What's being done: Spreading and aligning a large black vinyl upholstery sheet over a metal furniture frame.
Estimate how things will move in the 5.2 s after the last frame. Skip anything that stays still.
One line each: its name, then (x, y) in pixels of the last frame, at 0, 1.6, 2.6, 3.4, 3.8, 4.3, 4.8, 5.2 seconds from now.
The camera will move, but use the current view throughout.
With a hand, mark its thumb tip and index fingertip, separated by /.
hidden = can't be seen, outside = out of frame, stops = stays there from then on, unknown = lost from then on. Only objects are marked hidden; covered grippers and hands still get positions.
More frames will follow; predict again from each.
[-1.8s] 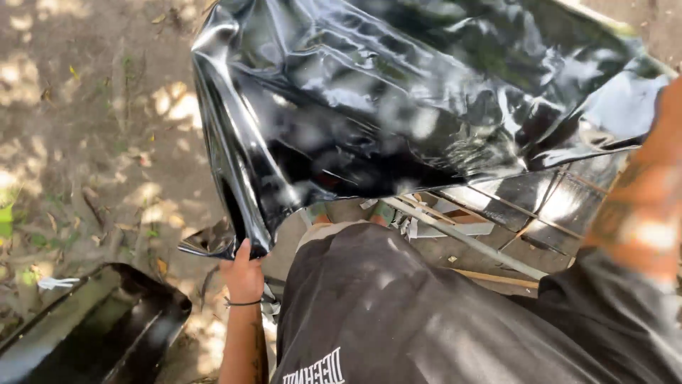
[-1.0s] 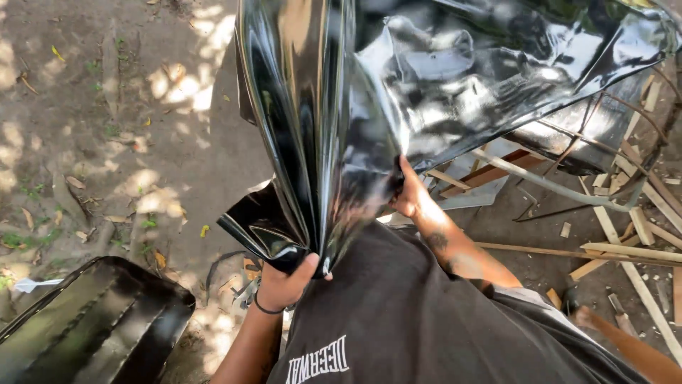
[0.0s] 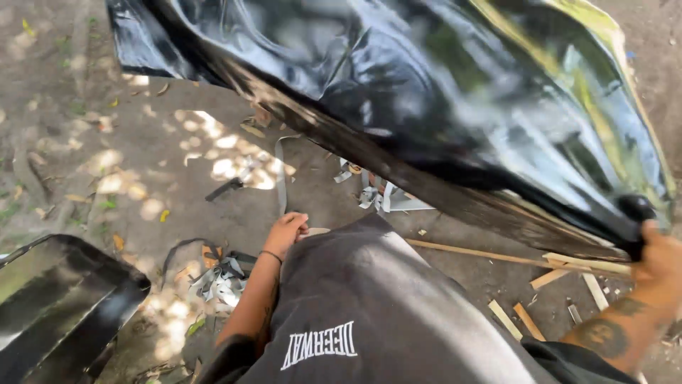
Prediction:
black glossy vinyl sheet: (416, 96) (426, 32) (417, 19) outside (398, 4) (395, 9) (398, 24) (388, 41)
left hand: (305, 215)/(308, 223) outside outside outside/(158, 20) (142, 3)/(160, 31) outside outside outside
right hand: (647, 215)/(638, 247) (629, 165)/(616, 182) (588, 134)/(611, 134) (499, 83)/(526, 86) (488, 103)/(515, 117) (522, 178)/(535, 206) (516, 200)/(513, 195) (475, 244)/(486, 249)

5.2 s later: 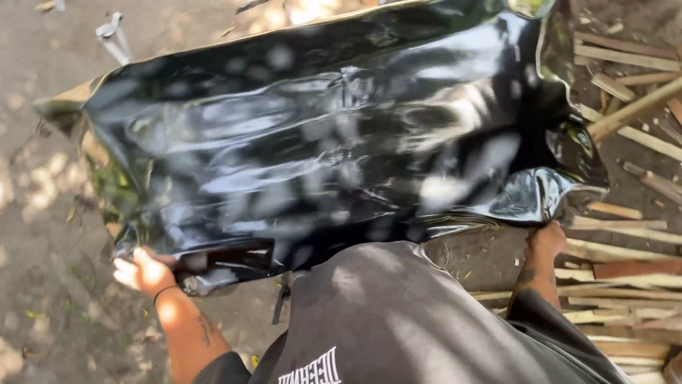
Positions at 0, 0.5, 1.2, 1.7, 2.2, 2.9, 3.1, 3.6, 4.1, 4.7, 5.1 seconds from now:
black glossy vinyl sheet: (336, 144) (341, 143) (340, 141) (346, 142) (342, 141) (317, 126) (314, 122) (310, 111) (315, 114) (316, 106) (313, 111)
left hand: (136, 250)/(113, 258) (133, 261)/(149, 267) (138, 309)/(158, 302) (176, 323)/(150, 315) (132, 296)/(122, 307) (210, 113)/(176, 99) (192, 74)/(160, 67) (180, 71)/(161, 69) (182, 65)/(154, 55) (191, 64)/(197, 60) (162, 71)/(149, 58)
right hand: (538, 235)/(551, 231) (593, 176)/(587, 198) (564, 231)/(585, 216) (563, 243)/(581, 240) (590, 213)/(593, 211) (402, 77)/(412, 52) (390, 61)/(398, 41) (387, 57)/(396, 38) (390, 60)/(398, 40) (392, 58)/(398, 37) (389, 68)/(400, 40)

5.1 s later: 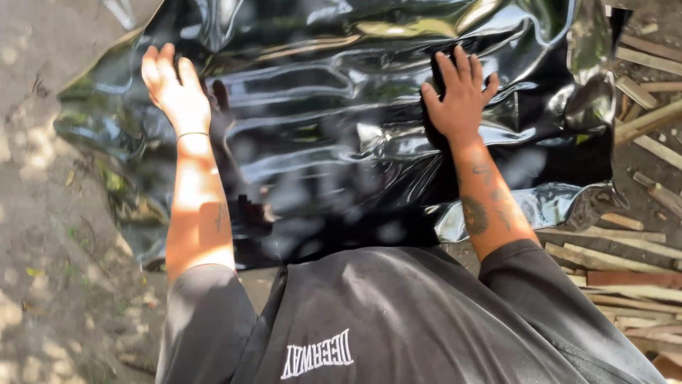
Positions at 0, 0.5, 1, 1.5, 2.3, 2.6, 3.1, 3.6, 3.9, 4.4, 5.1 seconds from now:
black glossy vinyl sheet: (341, 123) (367, 154) (370, 145) (367, 138) (364, 113) (363, 114) (358, 118) (354, 94) (354, 126) (369, 143) (356, 140)
left hand: (186, 68)/(172, 53) (257, 241)/(229, 238) (265, 169)/(230, 164) (258, 126)/(221, 109) (232, 39)/(208, 27) (235, 26)/(235, 28) (257, 31)/(249, 35) unknown
right hand: (425, 85)/(440, 56) (557, 139)/(584, 117) (520, 102)/(547, 66) (516, 43)/(542, 16) outside outside (462, 8)/(471, 1) outside (550, 173)/(581, 150) (508, 150)/(535, 125) (476, 92)/(476, 91)

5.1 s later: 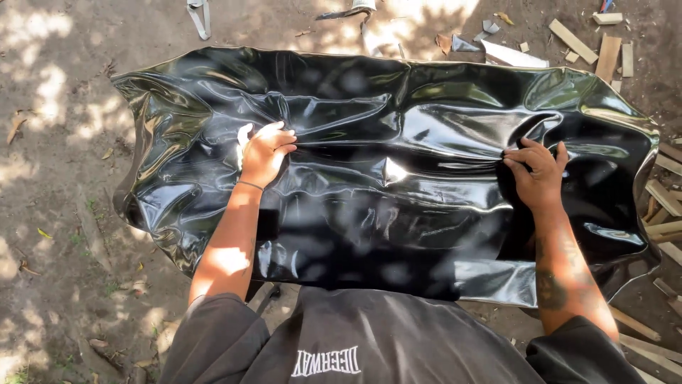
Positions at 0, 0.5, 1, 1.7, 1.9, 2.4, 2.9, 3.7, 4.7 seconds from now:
black glossy vinyl sheet: (384, 176) (382, 170) (378, 168) (380, 149) (374, 143) (386, 165) (400, 181) (394, 188) (372, 179)
left hand: (293, 145)/(296, 142) (293, 139)/(292, 140) (287, 104)/(281, 113) (284, 60)/(281, 66) (285, 4)/(283, 12) (196, 216)/(172, 215) (203, 262)/(212, 266) (138, 262)/(139, 261) (174, 263)/(185, 259)
right hand: (506, 158)/(506, 157) (496, 157)/(500, 158) (462, 142)/(467, 141) (450, 136)/(453, 141) (472, 60)/(469, 66) (553, 193)/(578, 176) (601, 305)/(565, 287) (605, 310)/(595, 303) (625, 318)/(631, 323)

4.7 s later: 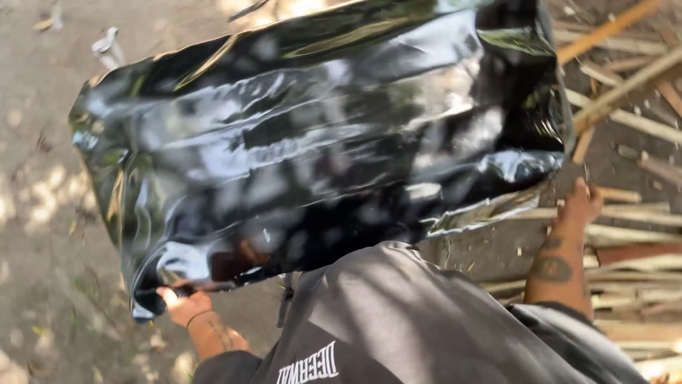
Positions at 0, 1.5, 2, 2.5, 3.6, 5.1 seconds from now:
black glossy vinyl sheet: (320, 144) (358, 129) (352, 132) (365, 127) (318, 122) (327, 142)
left hand: (155, 288)/(167, 283) (255, 282)/(252, 274) (244, 287)/(248, 287) (220, 303)/(221, 309) (150, 66)/(150, 75) (142, 271)/(144, 273)

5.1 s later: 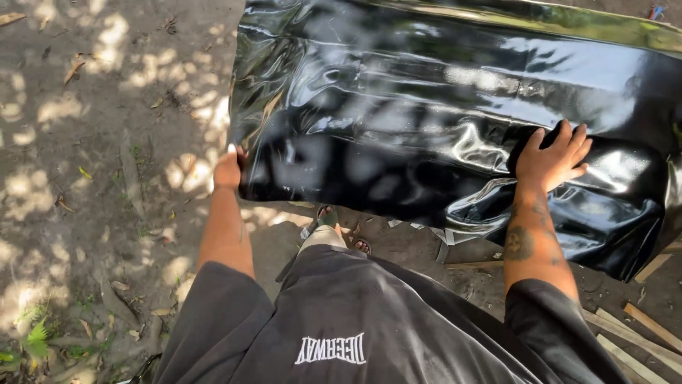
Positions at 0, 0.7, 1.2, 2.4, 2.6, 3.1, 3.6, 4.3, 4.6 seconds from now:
black glossy vinyl sheet: (458, 123) (383, 202) stops
left hand: (240, 152)/(239, 156) (215, 336)/(220, 330) (73, 247)/(83, 262) outside outside outside outside outside outside
right hand: (543, 131)/(562, 123) (424, 111)/(447, 97) (307, 100)/(326, 88) outside outside outside outside outside outside

